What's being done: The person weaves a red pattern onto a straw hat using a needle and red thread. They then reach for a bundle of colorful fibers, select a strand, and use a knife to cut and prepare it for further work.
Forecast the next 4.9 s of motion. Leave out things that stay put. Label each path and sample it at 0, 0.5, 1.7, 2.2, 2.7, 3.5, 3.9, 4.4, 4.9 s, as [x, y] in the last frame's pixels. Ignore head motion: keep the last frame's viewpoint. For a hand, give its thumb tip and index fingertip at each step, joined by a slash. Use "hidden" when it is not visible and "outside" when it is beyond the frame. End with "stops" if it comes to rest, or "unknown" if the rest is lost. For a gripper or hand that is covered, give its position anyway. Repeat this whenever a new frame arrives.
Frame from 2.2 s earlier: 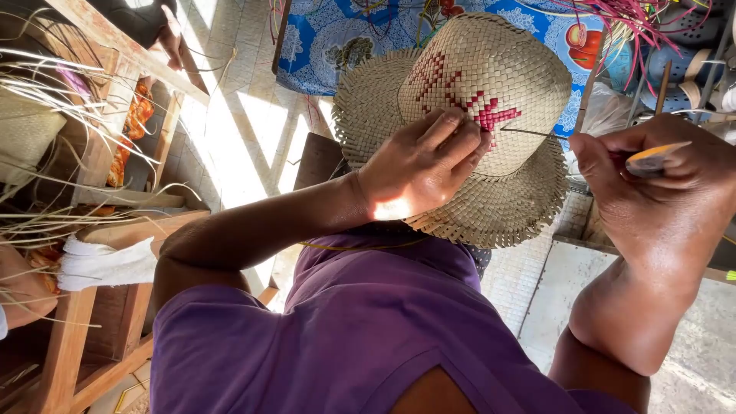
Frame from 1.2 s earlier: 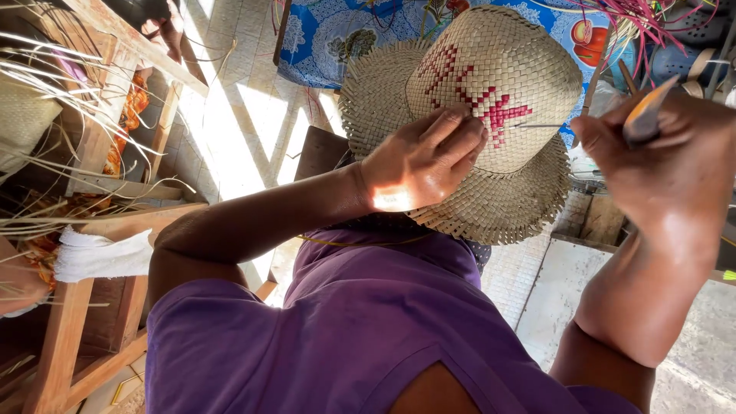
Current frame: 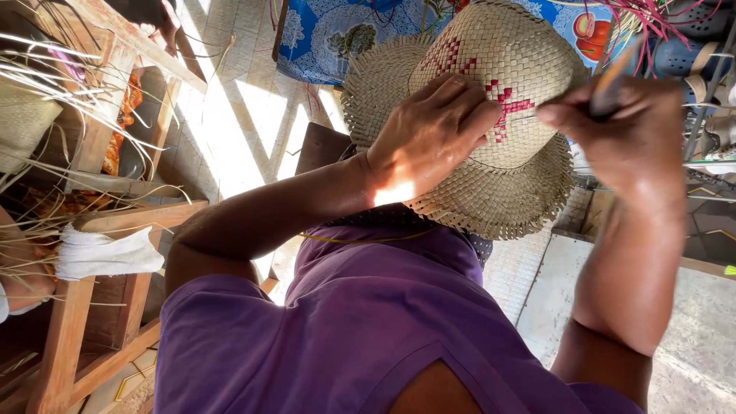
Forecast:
small knife with orange-edged blade: [608, 86] [564, 113] [579, 108] [591, 90] [586, 86] [585, 84] [579, 137] [518, 146] [512, 149]
long thin needle: [523, 116] [511, 122] [421, 137] [411, 136] [410, 136] [409, 137] hidden hidden hidden
red fiber strand: hidden [517, 121] [471, 133] [457, 133] [456, 133] [454, 134] [460, 129] [480, 137] [479, 138]
left hand: [485, 113]/[487, 114] [440, 119]/[460, 133] [428, 148]/[416, 147] [422, 144]/[412, 142] [421, 144]/[409, 143] [420, 145]/[405, 144] [430, 151]/[417, 149] [464, 182]/[444, 179] [469, 182]/[445, 181]
right hand: [540, 106]/[549, 104] [537, 126]/[552, 136] [535, 119]/[538, 122] [584, 96]/[560, 110] [576, 98]/[556, 114] [574, 96]/[555, 114] [584, 149]/[579, 125] [550, 174]/[529, 136] [548, 178]/[522, 138]

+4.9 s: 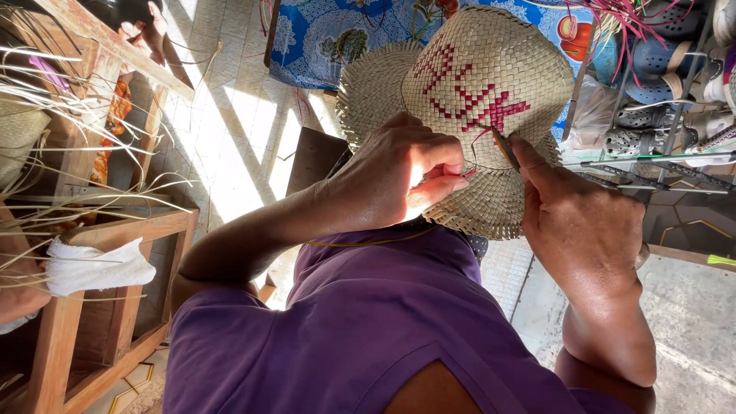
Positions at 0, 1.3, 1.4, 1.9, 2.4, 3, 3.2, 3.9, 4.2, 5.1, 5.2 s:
small knife with orange-edged blade: [506, 149] [671, 133] [673, 133] [597, 166] [572, 184] [652, 91] [634, 87] [593, 160] [652, 87] [527, 97] [524, 96]
long thin needle: hidden [554, 124] [537, 122] [526, 132] [523, 131] [530, 117] [523, 113] [517, 131] [528, 120] [453, 132] [419, 141]
red fiber strand: [475, 140] hidden hidden hidden hidden hidden hidden hidden hidden [491, 125] [458, 132]
left hand: [466, 184]/[444, 183] [492, 126]/[472, 127] [462, 138]/[453, 137] [466, 140]/[484, 127] [466, 143]/[487, 129] [469, 140]/[482, 127] [466, 142]/[483, 127] [457, 138]/[474, 129] [463, 136]/[465, 126] [428, 136]/[422, 152] [397, 146]/[397, 151]
right hand: [541, 177]/[515, 139] [585, 115]/[603, 133] [596, 119]/[624, 136] [561, 126]/[594, 189] [556, 133]/[571, 183] [566, 98]/[582, 116] [558, 97]/[579, 121] [542, 131]/[562, 165] [563, 109]/[583, 113] [513, 121]/[532, 132] [507, 120]/[546, 141]

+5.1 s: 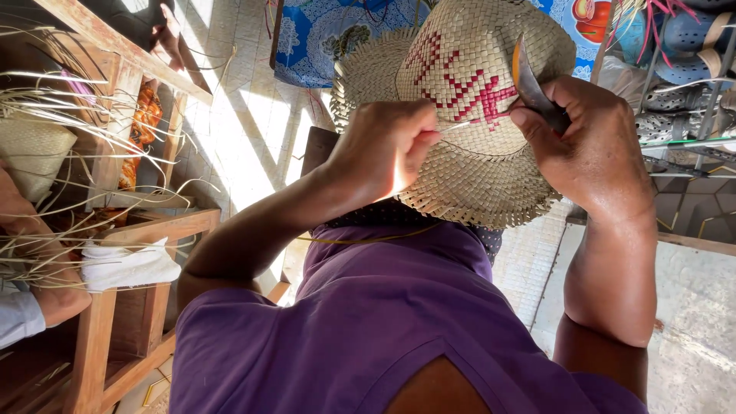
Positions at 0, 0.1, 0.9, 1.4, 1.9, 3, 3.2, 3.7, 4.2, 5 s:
small knife with orange-edged blade: [530, 86] [527, 86] [539, 78] [540, 79] [540, 79] [501, 139] [500, 139] [497, 136] [509, 134] [667, 130]
long thin needle: [453, 127] [420, 137] hidden hidden hidden hidden hidden hidden hidden [535, 114]
red fiber strand: [492, 117] [459, 126] [464, 125] [452, 129] [452, 129] [457, 137] [459, 136] [467, 142] hidden hidden
left hand: [428, 132]/[422, 148] [398, 143]/[397, 148] [442, 141]/[431, 142] [430, 142]/[418, 141] [430, 142]/[415, 141] [444, 159]/[425, 160] [446, 160]/[426, 163] [456, 172]/[444, 174] [479, 203]/[464, 213] [460, 134]/[483, 123]
right hand: [517, 112]/[537, 123] [510, 111]/[552, 132] [523, 105]/[571, 133] [525, 107]/[571, 134] [523, 106]/[569, 133] [538, 172]/[514, 129] [535, 168]/[514, 131] [532, 172]/[509, 127] [558, 145]/[503, 122] [586, 110]/[617, 144]

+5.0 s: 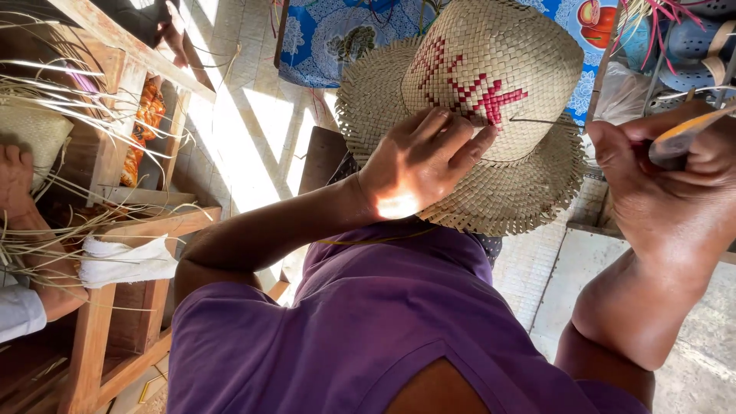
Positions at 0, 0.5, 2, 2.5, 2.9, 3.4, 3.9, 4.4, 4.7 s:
small knife with orange-edged blade: [679, 140] [679, 86] [542, 105] [533, 96] [528, 99] [547, 97] [549, 100] [543, 129] [507, 145]
long thin needle: [545, 121] [552, 111] [481, 128] [467, 133] [433, 142] hidden hidden hidden hidden
red fiber strand: hidden hidden hidden [510, 120] [470, 132] [475, 130] [466, 131] stops
left hand: [470, 139]/[493, 129] [468, 138]/[489, 126] [471, 144]/[465, 112] [437, 134]/[437, 166] [421, 163]/[430, 146] [466, 139]/[451, 138] [446, 137]/[436, 148] [444, 139]/[436, 148] [451, 143]/[441, 150]
right hand: [596, 118]/[627, 152] [592, 91]/[621, 117] [500, 117]/[535, 134] [523, 120]/[537, 123] [499, 118]/[537, 126] [530, 112]/[575, 142] [534, 119]/[539, 131] [559, 147]/[549, 118] [551, 185]/[519, 134]

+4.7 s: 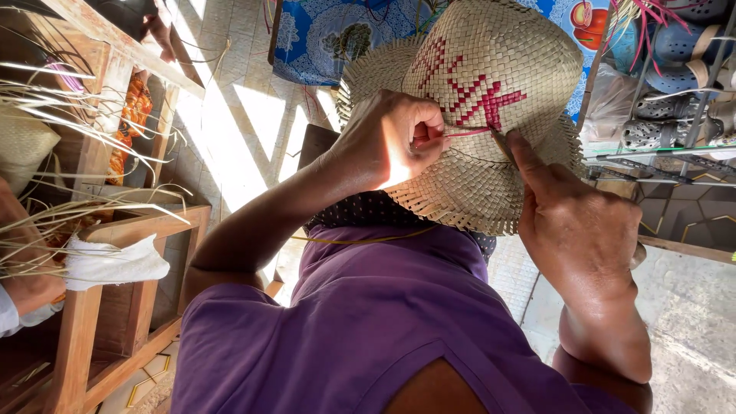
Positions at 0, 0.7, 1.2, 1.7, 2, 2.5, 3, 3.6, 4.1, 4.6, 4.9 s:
small knife with orange-edged blade: [503, 144] [503, 145] [494, 140] [515, 145] [546, 206] [653, 171] [591, 189] [661, 128] [639, 98] [652, 116] [639, 90]
long thin needle: hidden hidden hidden hidden hidden [531, 134] [527, 135] [537, 122] [525, 117] stops
left hand: [447, 141]/[438, 149] [449, 159]/[445, 167] [475, 168]/[474, 178] [486, 192]/[478, 199] [506, 200]/[472, 192] [472, 141]/[473, 136] [463, 143]/[481, 132] [456, 146]/[478, 130] [468, 143]/[482, 125] [451, 139]/[470, 130] [459, 140]/[480, 126]
right hand: [545, 184]/[514, 133] [535, 182]/[516, 133] [521, 179]/[510, 132] [540, 152]/[507, 135] [501, 197]/[504, 192] [583, 136]/[606, 165] [556, 144]/[574, 191] [579, 114]/[608, 131] [560, 108]/[588, 127] [576, 109]/[605, 126] [567, 105]/[589, 125]

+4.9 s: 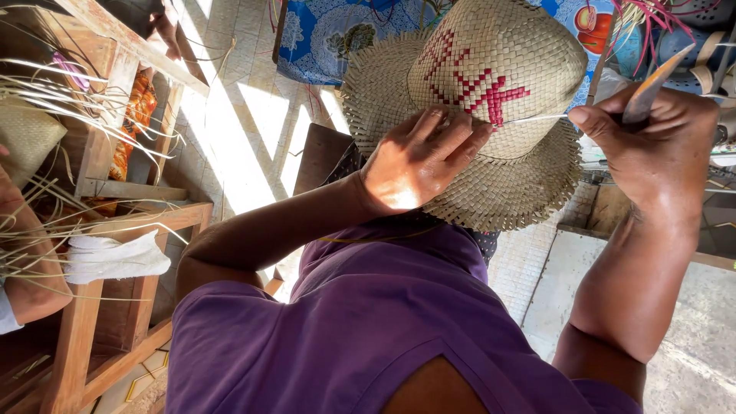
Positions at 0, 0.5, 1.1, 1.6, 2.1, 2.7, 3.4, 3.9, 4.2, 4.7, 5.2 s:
small knife with orange-edged blade: [647, 92] [631, 138] [666, 88] [547, 108] [534, 103] [548, 103] [541, 117] [538, 123] [527, 147] [504, 152] [502, 150]
long thin needle: [537, 118] [537, 127] [538, 122] [485, 129] [454, 133] hidden hidden hidden hidden hidden hidden
left hand: [467, 138]/[488, 124] [461, 132]/[477, 128] [457, 130]/[472, 131] [471, 140]/[456, 126] [414, 124]/[397, 160] [475, 135]/[461, 138] [475, 134]/[472, 142] [464, 129]/[468, 144] [466, 127]/[471, 144] [460, 139]/[463, 143] [464, 138]/[464, 145]
right hand: [574, 106]/[597, 127] [572, 120]/[596, 149] [579, 109]/[603, 126] [503, 120]/[538, 140] [523, 122]/[539, 122] [532, 120]/[533, 124] [538, 140]/[521, 150] [542, 141]/[520, 148] [546, 169]/[537, 137] [531, 190]/[514, 142] [533, 189]/[514, 141]

